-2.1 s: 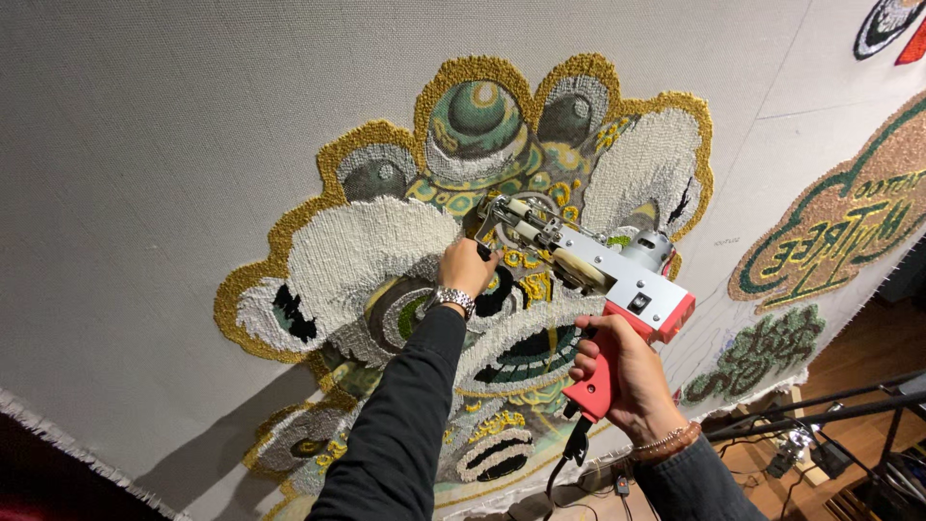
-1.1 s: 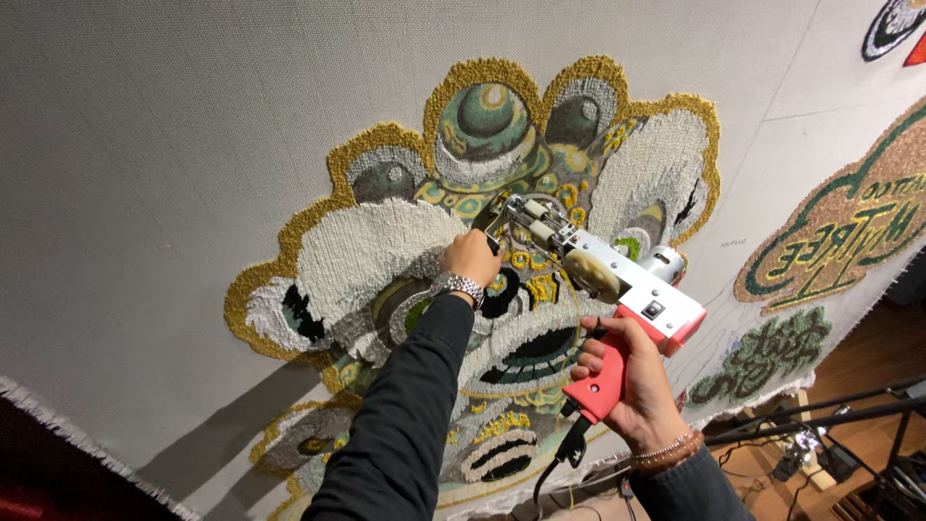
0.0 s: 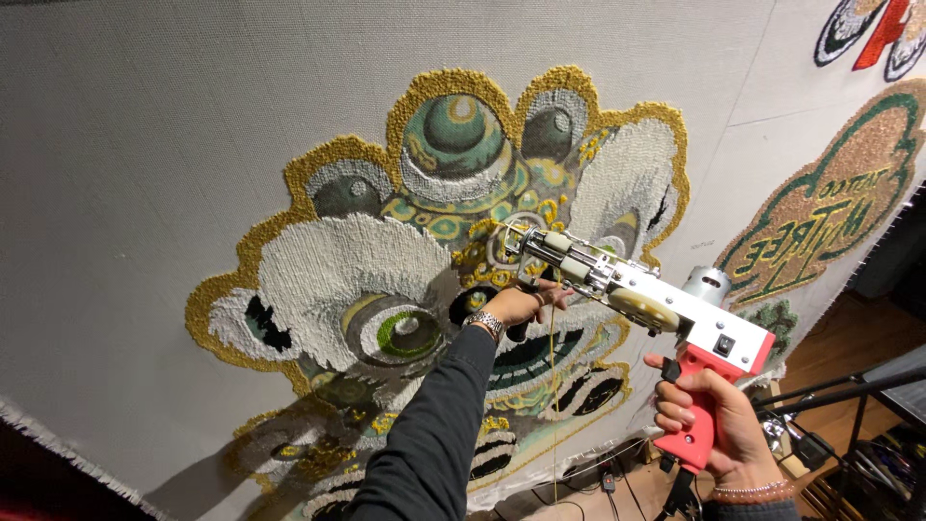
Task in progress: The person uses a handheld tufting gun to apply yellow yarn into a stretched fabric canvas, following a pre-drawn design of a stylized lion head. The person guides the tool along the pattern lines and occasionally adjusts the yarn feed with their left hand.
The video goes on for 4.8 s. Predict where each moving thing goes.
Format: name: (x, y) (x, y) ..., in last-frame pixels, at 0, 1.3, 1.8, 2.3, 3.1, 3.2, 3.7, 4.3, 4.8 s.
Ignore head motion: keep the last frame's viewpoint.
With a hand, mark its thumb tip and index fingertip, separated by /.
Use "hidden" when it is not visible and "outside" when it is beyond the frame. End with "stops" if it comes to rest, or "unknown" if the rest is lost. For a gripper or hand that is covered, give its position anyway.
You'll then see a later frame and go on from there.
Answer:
tufting gun with red handle: (668, 307) (634, 287) (633, 286) (633, 286) (590, 277) (593, 279) (592, 281) (594, 282) (568, 286)
yellow yarn strand: (553, 355) (524, 371) (525, 370) (526, 370) (498, 357) (499, 360) (522, 349) (542, 347) (516, 349)
left hand: (569, 286)/(574, 281) (528, 300)/(527, 306) (526, 296)/(528, 304) (525, 297)/(525, 298) (497, 279)/(490, 283) (495, 283)/(491, 286) (493, 281)/(480, 291) (488, 272)/(481, 289) (477, 271)/(450, 278)
right hand: (684, 378)/(649, 361) (649, 355)/(620, 343) (647, 354)/(617, 341) (646, 355)/(615, 342) (584, 335)/(564, 328) (586, 337)/(566, 330) (588, 340)/(566, 335) (586, 341)/(568, 335) (554, 347)/(542, 342)

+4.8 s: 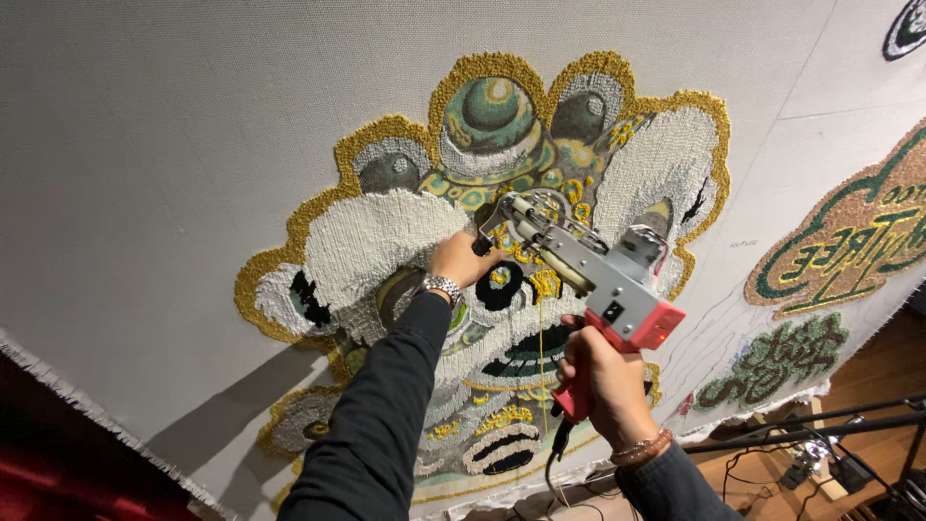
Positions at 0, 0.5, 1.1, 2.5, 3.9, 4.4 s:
tufting gun with red handle: (596, 275) (607, 275) (611, 276) (685, 286) (610, 267) (617, 272)
yellow yarn strand: (540, 336) (555, 337) (553, 342) (572, 357) (553, 338) (565, 332)
left hand: (505, 257)/(477, 263) (502, 249)/(482, 255) (505, 248)/(484, 252) (578, 277)/(582, 281) (536, 247)/(529, 256) (535, 247)/(528, 253)
right hand: (580, 333)/(568, 328) (590, 330)/(580, 326) (592, 333)/(581, 329) (703, 355)/(666, 340) (614, 322)/(604, 317) (615, 326)/(607, 327)

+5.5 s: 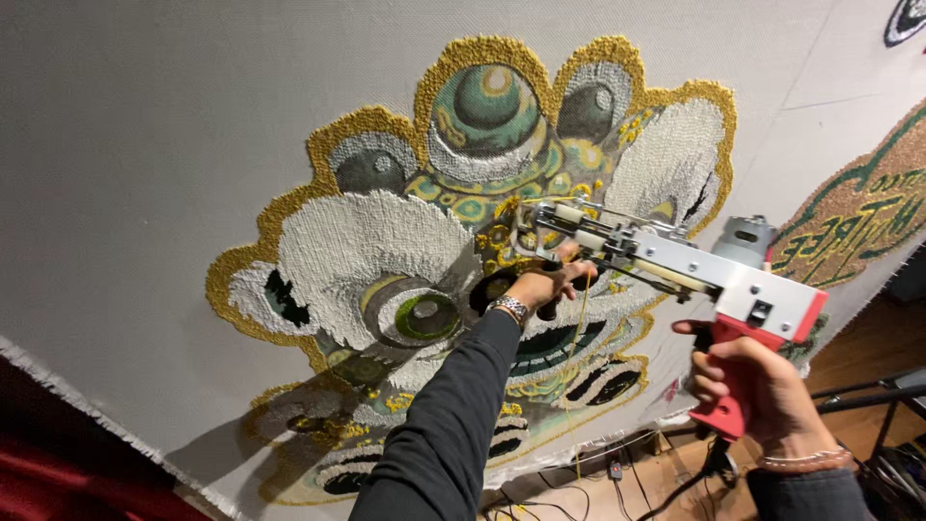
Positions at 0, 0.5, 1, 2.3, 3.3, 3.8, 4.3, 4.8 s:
tufting gun with red handle: (699, 271) (698, 287) (537, 314) (501, 345) (499, 340) (541, 325) (614, 345) (634, 350)
yellow yarn strand: (577, 347) (555, 366) (416, 307) (450, 439) (454, 440) (473, 449) (519, 432) (527, 431)
left hand: (589, 261)/(584, 250) (567, 285)/(573, 284) (458, 354)/(464, 360) (433, 385)/(438, 391) (431, 386)/(437, 388) (459, 362)/(469, 373) (511, 361)/(507, 367) (534, 351)/(532, 330)
right hand: (721, 348)/(681, 334) (725, 329)/(681, 329) (576, 244)/(575, 237) (513, 207)/(517, 209) (539, 224)/(545, 223) (645, 294)/(587, 315) (647, 375)/(639, 378) (665, 391)/(659, 395)

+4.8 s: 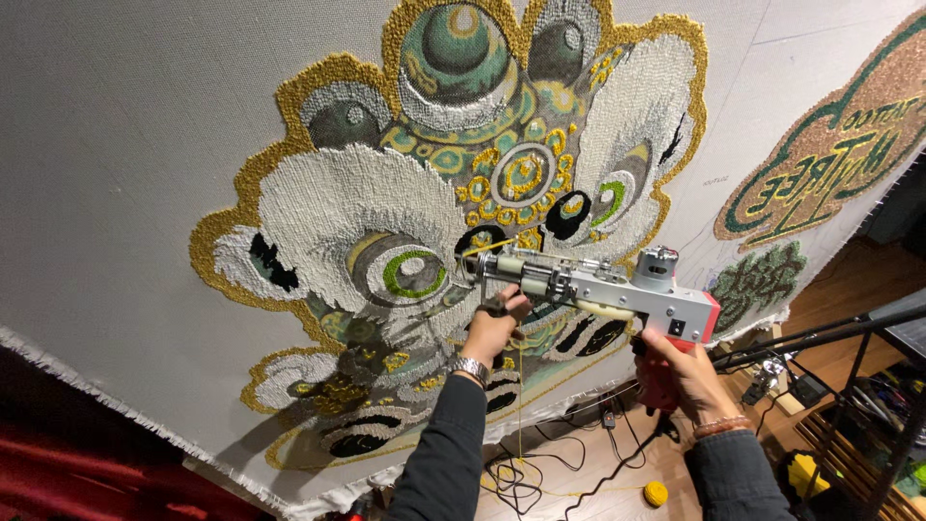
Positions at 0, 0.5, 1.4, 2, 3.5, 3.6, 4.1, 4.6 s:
tufting gun with red handle: (619, 298) (630, 307) (643, 286) (643, 237) (579, 228) (575, 228) stops
yellow yarn strand: (519, 384) (528, 387) (531, 372) (528, 333) (531, 312) (525, 301) (538, 296) (537, 296)
left hand: (523, 307)/(520, 288) (534, 312)/(533, 313) (544, 297)/(536, 297) (545, 243)/(524, 249) (480, 218)/(455, 222) (475, 213)/(454, 216) stops
right hand: (649, 334)/(644, 339) (661, 344)/(657, 339) (671, 322)/(667, 324) (670, 268)/(664, 283) (581, 271)/(587, 275) (575, 279)/(579, 280) (571, 286)/(571, 294) (572, 285)/(573, 292)

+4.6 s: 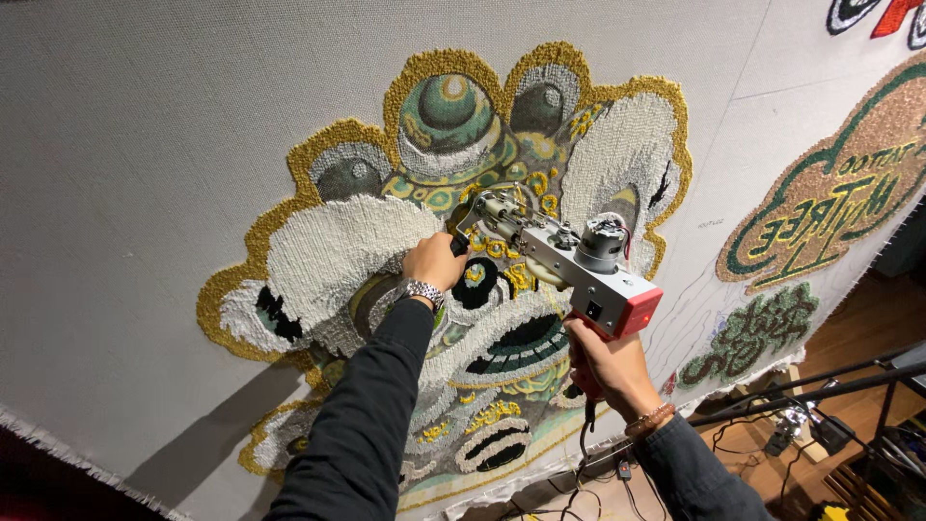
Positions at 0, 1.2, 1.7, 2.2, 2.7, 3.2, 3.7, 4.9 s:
tufting gun with red handle: (569, 269) (657, 265) (635, 271) (624, 281) (613, 300) (605, 300) (555, 282) (407, 363)
yellow yarn strand: (538, 333) (561, 340) (545, 353) (534, 359) (526, 373) (525, 386) (524, 421) (664, 89)
left hand: (470, 253)/(452, 253) (561, 262)/(568, 263) (545, 266)/(545, 271) (532, 285)/(533, 290) (519, 294)/(523, 305) (510, 309)/(516, 316) (495, 322)/(507, 319) (371, 381)/(372, 397)
right hand: (572, 323)/(573, 329) (680, 323)/(673, 329) (656, 329)/(655, 339) (648, 339)/(634, 340) (649, 336)/(623, 347) (652, 331)/(612, 349) (501, 405)/(496, 384) outside

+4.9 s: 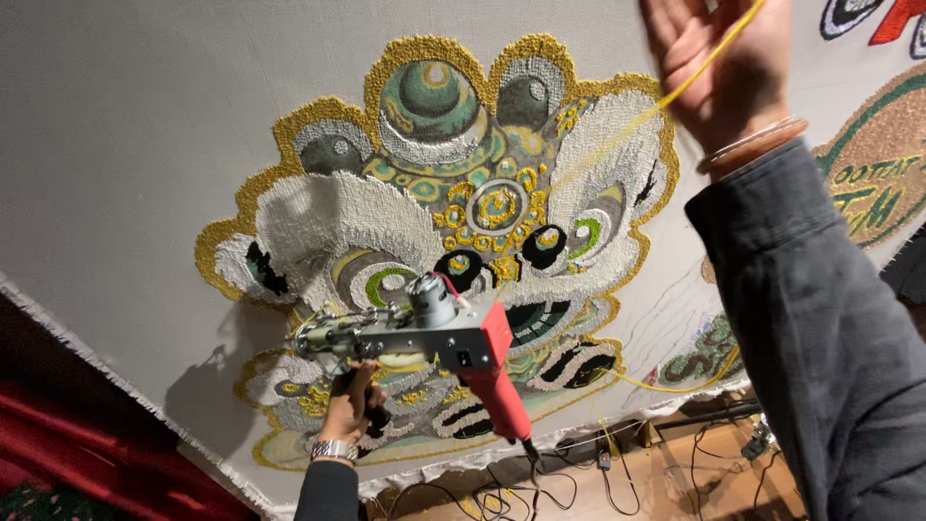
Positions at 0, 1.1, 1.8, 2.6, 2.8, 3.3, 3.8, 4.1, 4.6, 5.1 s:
tufting gun with red handle: (409, 343) (502, 285) (580, 298) (636, 279) (638, 266) (508, 260) (541, 272) (572, 270) (611, 259) (606, 246)
yellow yarn strand: (680, 90) (431, 392) (489, 387) (497, 398) (508, 389) (638, 426) (459, 386) (488, 373) (493, 354) (518, 333)
left hand: (373, 356)/(373, 371) (423, 326)/(426, 333) (478, 321)/(483, 326) (517, 293)/(528, 302) (524, 291)/(536, 299) (423, 290)/(433, 296) (448, 297)/(458, 304) (470, 303)/(481, 301) (508, 272)/(497, 291) (504, 249)/(490, 269)
right hand: outside (545, 311)/(540, 321) (617, 331)/(604, 341) (604, 359)/(564, 332) (521, 412)/(509, 392) (790, 502)/(806, 495) (651, 360)/(613, 348) (626, 305)/(594, 316) (637, 324)/(636, 327) (621, 305)/(621, 310)

